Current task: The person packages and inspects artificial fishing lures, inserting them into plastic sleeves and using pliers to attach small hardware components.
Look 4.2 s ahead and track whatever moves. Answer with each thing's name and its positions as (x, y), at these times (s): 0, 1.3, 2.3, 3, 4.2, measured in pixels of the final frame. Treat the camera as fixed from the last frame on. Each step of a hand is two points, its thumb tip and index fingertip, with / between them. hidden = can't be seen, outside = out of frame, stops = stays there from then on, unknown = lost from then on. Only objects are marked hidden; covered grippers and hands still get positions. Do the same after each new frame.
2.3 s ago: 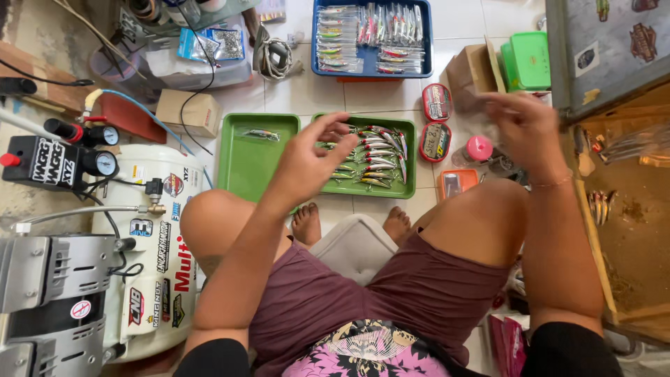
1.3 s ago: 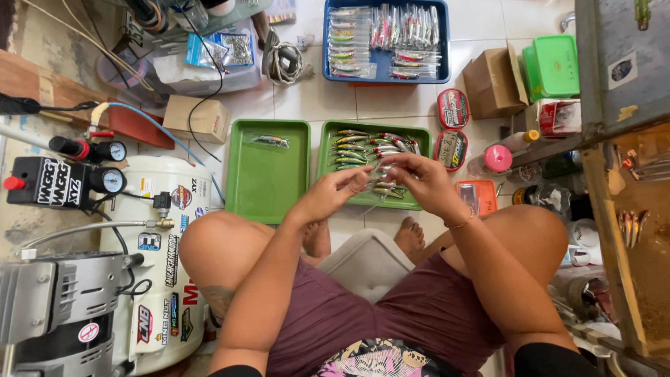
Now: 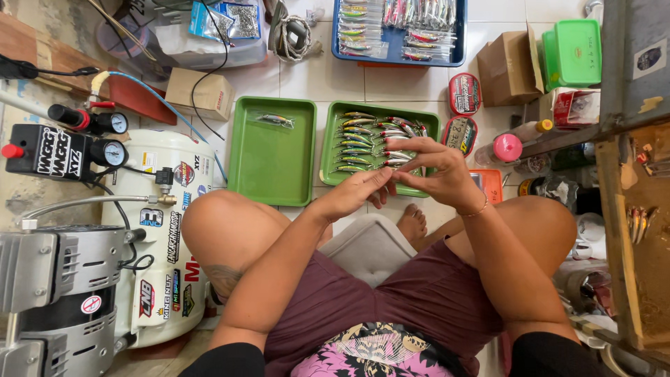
clear plastic sleeve: (392, 178) (361, 283) (343, 245) (342, 282) (330, 115)
green and silver minnow lure: (354, 169) (354, 169) (344, 160) (363, 162) (372, 125)
left hand: (389, 169)/(401, 187) (367, 320)/(406, 311) (356, 277)/(383, 263) (354, 319)/(379, 304) (316, 119)/(331, 107)
right hand: (391, 177)/(396, 176) (351, 171)/(345, 157) (350, 154)/(354, 152) (363, 150)/(364, 146) (372, 113)/(376, 107)

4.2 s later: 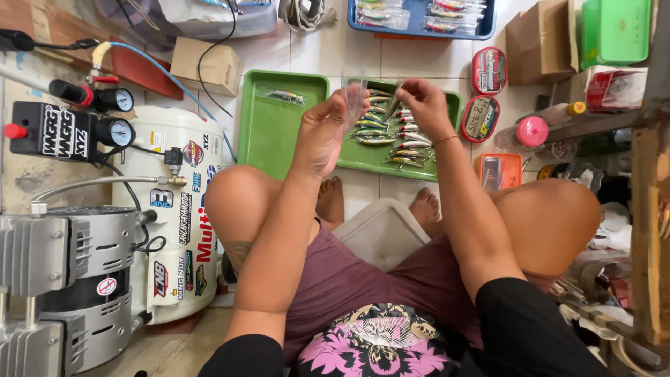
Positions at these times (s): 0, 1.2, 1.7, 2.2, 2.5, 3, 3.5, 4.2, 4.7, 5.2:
clear plastic sleeve: (354, 96) (413, 146) (422, 159) (423, 163) (426, 164) (425, 163) (426, 162) (430, 150) (427, 143) (422, 142)
green and silver minnow lure: (393, 106) (497, 136) (482, 161) (479, 161) (480, 163) (481, 164) (474, 157) (471, 140) (475, 126) (463, 126)
left hand: (339, 101)/(355, 87) (406, 140)/(412, 135) (410, 155)/(418, 152) (412, 161)/(422, 158) (413, 161)/(423, 157) (413, 159)/(423, 155) (413, 161)/(423, 157) (414, 166)/(427, 152) (407, 152)/(422, 142) (404, 148)/(420, 144)
right hand: (393, 92)/(398, 85) (506, 140)/(516, 111) (487, 170)/(494, 139) (484, 169)/(488, 141) (483, 171)/(488, 143) (485, 172)/(492, 144) (468, 161)/(474, 139) (482, 130)/(489, 112) (497, 117)/(503, 99) (480, 115)/(489, 100)

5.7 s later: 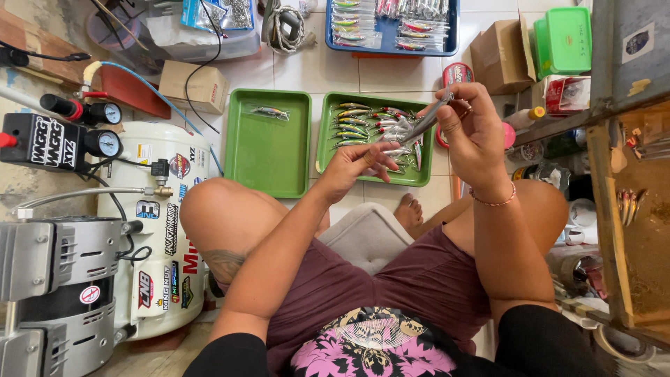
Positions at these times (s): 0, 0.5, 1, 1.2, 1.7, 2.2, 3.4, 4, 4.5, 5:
green and silver minnow lure: (426, 119) (422, 118) (421, 119) (421, 119) (419, 118) (416, 116) (415, 121) (417, 121) (416, 131) (410, 131)
left hand: (379, 145)/(395, 144) (377, 145)/(392, 140) (377, 145)/(389, 137) (378, 143)/(390, 136) (378, 142)/(388, 135) (375, 143)/(387, 137) (386, 163)/(389, 148) (371, 143)/(386, 134) (385, 174)/(382, 134) (383, 166)/(382, 135)
right hand: (444, 108)/(442, 95) (437, 106)/(440, 92) (435, 106)/(436, 94) (436, 106)/(435, 94) (436, 101)/(437, 89) (433, 98)/(438, 87) (430, 100)/(435, 91) (431, 118)/(434, 104) (434, 133)/(434, 121) (426, 130)/(426, 119)

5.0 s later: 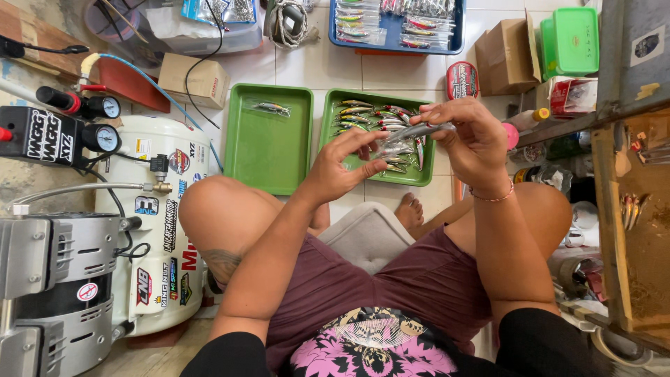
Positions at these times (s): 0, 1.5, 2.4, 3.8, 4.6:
clear plastic sleeve: (396, 146) (387, 165) (388, 161) (379, 147) (378, 168)
green and silver minnow lure: (417, 132) (404, 146) (394, 149) (384, 137) (382, 163)
left hand: (387, 166)/(387, 134) (378, 149)/(402, 162) (377, 152)/(399, 160) (370, 140)/(371, 138) (377, 150)/(380, 150)
right hand: (433, 131)/(433, 120) (411, 119)/(414, 112) (399, 141)/(407, 131) (397, 138)/(402, 93) (391, 141)/(401, 127)

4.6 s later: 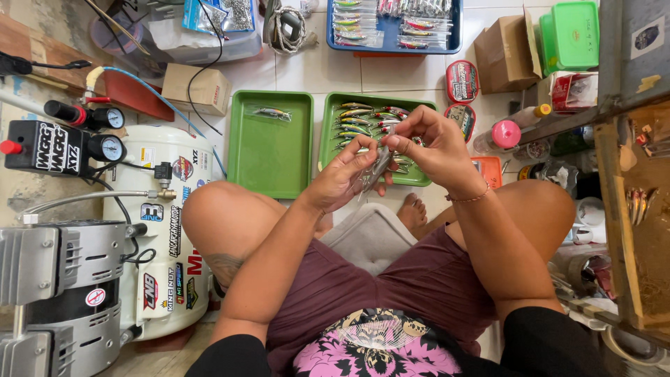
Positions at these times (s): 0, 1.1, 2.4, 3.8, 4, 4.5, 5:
clear plastic sleeve: (374, 171) (301, 117) (305, 120) (295, 126) (291, 128) stops
green and silver minnow lure: (378, 165) (335, 136) (327, 137) (318, 143) (314, 147) stops
left hand: (373, 153)/(376, 153) (283, 122)/(303, 82) (269, 111)/(257, 78) (250, 115)/(288, 81) (235, 117)/(254, 78) (241, 122)/(245, 90) (238, 125)/(244, 90)
right hand: (386, 144)/(396, 129) (371, 158)/(371, 145) (361, 160)/(361, 153) (354, 164)/(354, 165) (351, 165)/(353, 169) (349, 168)/(350, 170) (346, 171)/(348, 168)

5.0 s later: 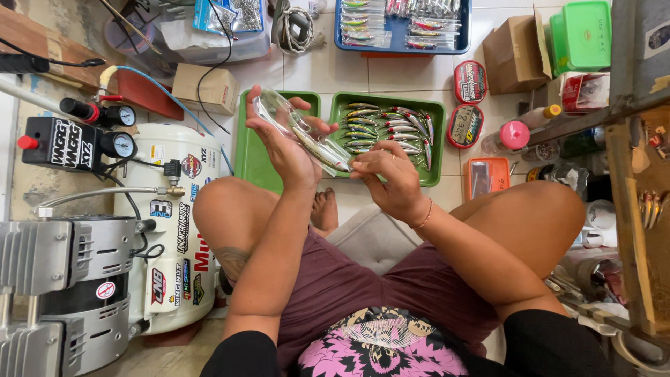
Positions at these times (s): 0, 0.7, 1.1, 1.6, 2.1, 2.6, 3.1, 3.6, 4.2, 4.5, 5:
clear plastic sleeve: (299, 130) (303, 132) (302, 129) (299, 105) (308, 107) (308, 106) (318, 106) (326, 98) (310, 110) (308, 113) (326, 124)
green and silver minnow lure: (320, 148) (320, 151) (317, 148) (318, 130) (322, 128) (322, 128) (322, 118) (329, 112) (321, 123) (319, 123) (339, 131)
left hand: (246, 124)/(252, 90) (255, 125)/(250, 89) (261, 126)/(252, 89) (327, 114)/(339, 117) (333, 117)/(343, 127) (324, 121)/(339, 115) (335, 124)/(351, 116) (343, 129)/(360, 119) (335, 116)/(348, 140) (333, 117)/(349, 143) (333, 117)/(358, 117)
right hand: (352, 170)/(353, 167) (350, 176)/(349, 178) (346, 172)/(346, 171) (353, 157)/(356, 154) (355, 162)/(356, 165) (356, 161)/(355, 163) (355, 160)/(356, 159) (356, 150)/(363, 152) (353, 159)/(359, 158) (350, 154)/(359, 155) (360, 138)/(366, 124)

